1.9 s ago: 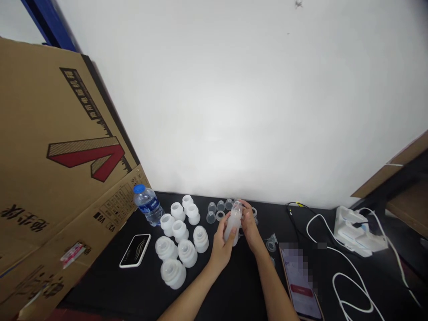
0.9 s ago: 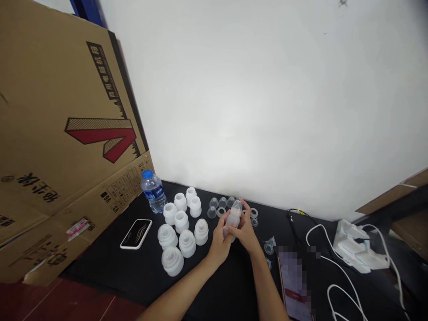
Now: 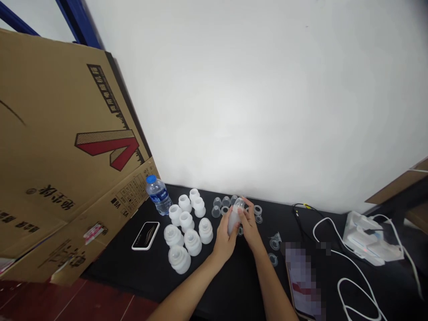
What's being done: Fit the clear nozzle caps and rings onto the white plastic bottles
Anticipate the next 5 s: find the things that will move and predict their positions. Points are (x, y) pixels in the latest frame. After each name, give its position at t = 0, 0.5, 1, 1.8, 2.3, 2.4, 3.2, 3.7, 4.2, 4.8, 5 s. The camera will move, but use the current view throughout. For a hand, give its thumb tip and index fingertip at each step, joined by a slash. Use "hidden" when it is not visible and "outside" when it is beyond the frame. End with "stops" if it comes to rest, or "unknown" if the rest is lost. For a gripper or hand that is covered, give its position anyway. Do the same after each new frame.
white bottle with clear cap: (235, 217) (236, 216) (233, 212) (215, 222) (212, 224) (212, 224) (219, 223) stops
translucent screw ring: hidden hidden hidden (243, 217) (243, 217) (243, 217) (243, 217) (244, 217) (242, 212) (252, 210) (251, 213)
left hand: (237, 223)/(233, 207) (238, 225)/(234, 208) (250, 247)/(254, 244) (251, 246)/(252, 235) (246, 248)/(253, 241) (246, 247)/(254, 239) (243, 239)/(249, 228) (244, 237)/(245, 233) (245, 226)/(241, 229) stops
right hand: (241, 208)/(242, 199) (241, 207)/(240, 199) (238, 214)/(242, 202) (220, 225)/(220, 212) (217, 229)/(215, 214) (221, 225)/(219, 212) (252, 213)/(248, 212) (241, 219)/(241, 221) (244, 210)/(243, 214) (257, 203)/(253, 208) (254, 203)/(250, 214)

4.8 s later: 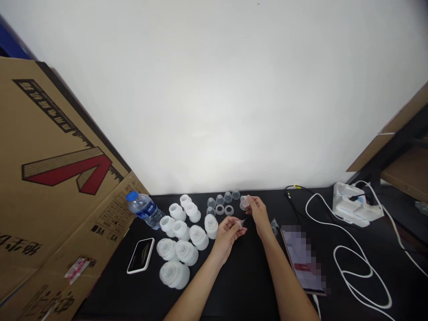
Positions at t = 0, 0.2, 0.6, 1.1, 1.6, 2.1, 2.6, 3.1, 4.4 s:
translucent screw ring: (245, 202) (244, 206) (240, 211) (234, 218) (234, 219) (237, 216) (235, 220) (232, 222) (231, 224)
left hand: (241, 222)/(238, 221) (239, 220)/(236, 223) (235, 217)/(234, 225) (235, 217)/(232, 220) (236, 217)/(234, 222) (238, 221)/(236, 215) (237, 217)/(234, 218) (236, 220)/(230, 220) (236, 222)/(229, 220)
right hand: (248, 195)/(247, 200) (245, 196)/(244, 207) (238, 201)/(238, 213) (230, 210)/(234, 217) (231, 208)/(238, 217) (234, 207)/(241, 216) (231, 211)/(238, 218) stops

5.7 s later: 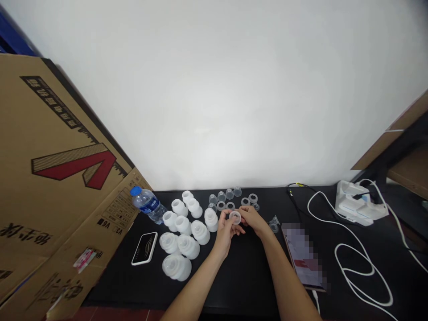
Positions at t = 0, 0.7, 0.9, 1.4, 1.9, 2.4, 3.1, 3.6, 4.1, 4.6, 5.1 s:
clear silicone nozzle: (235, 218) (232, 219) (232, 218) (234, 212) stops
left hand: (236, 215)/(232, 215) (237, 216)/(230, 217) (235, 215)/(231, 217) (232, 211)/(234, 214) (233, 212)/(233, 215) (232, 212)/(235, 214) (230, 211)/(232, 212) (231, 211)/(231, 206) stops
right hand: (233, 208)/(239, 217) (231, 209)/(238, 219) (231, 209)/(238, 218) (235, 204)/(238, 212) (234, 203)/(235, 205) (234, 205)/(233, 208) (233, 205)/(232, 208) (235, 205)/(238, 208) (234, 205)/(235, 209) (234, 201)/(235, 208) (238, 198)/(235, 206)

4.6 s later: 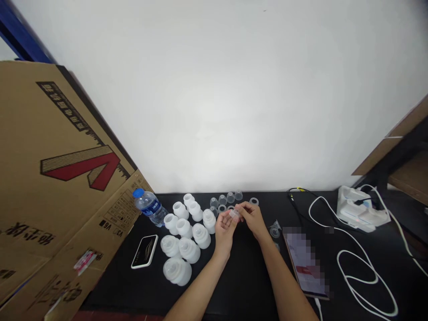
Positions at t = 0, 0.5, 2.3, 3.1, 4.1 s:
white plastic bottle: (195, 211) (195, 211) (192, 214) hidden (251, 210)
translucent screw ring: (234, 215) (235, 215) hidden (240, 224) (234, 214)
clear silicone nozzle: (235, 213) (235, 213) hidden (240, 223) (234, 214)
left hand: (236, 216)/(231, 213) (236, 217)/(232, 212) (238, 216)/(241, 226) (235, 215)/(239, 222) (230, 212)/(233, 215)
right hand: (236, 205)/(236, 212) (239, 202)/(237, 209) (182, 204)/(192, 210) unknown

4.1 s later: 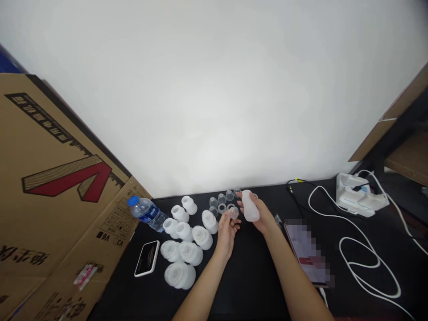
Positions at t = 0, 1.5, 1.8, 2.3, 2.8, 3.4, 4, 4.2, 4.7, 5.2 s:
white plastic bottle: (250, 206) (238, 217) (238, 218) (239, 220) (236, 219) (239, 224) (242, 216) (239, 213) (232, 216) (234, 216)
translucent screw ring: (233, 212) (226, 212) (226, 211) (230, 208) (229, 206) (230, 211) (239, 201) stops
clear silicone nozzle: (233, 212) hidden hidden hidden hidden hidden (238, 194) stops
left hand: (229, 211)/(233, 213) (224, 210)/(226, 212) (223, 210)/(227, 210) (223, 211)/(227, 204) unknown
right hand: (248, 193)/(244, 192) (230, 218)/(231, 209) (230, 217)/(231, 209) (231, 210)/(230, 208) (228, 213)/(233, 195) (229, 225)/(229, 197) (238, 200)/(236, 199) (239, 199)/(237, 197) (240, 198)/(231, 202) (241, 199)/(234, 200)

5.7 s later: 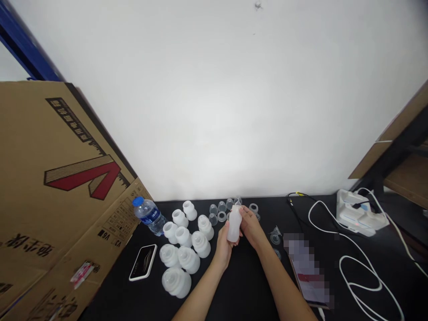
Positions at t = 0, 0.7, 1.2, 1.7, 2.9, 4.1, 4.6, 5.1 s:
translucent screw ring: (237, 210) (238, 210) (238, 210) (239, 213) (234, 210) (234, 213) (231, 209) (224, 208)
clear silicone nozzle: (238, 202) (239, 203) (239, 204) (240, 207) (234, 205) (234, 206) (230, 203) (223, 202)
right hand: (240, 207)/(236, 211) (246, 204)/(236, 206) (242, 206)/(238, 205) (243, 207)/(237, 207) (238, 207)/(234, 207) (237, 208)/(229, 208) (244, 204)/(235, 202) (238, 211)/(236, 199)

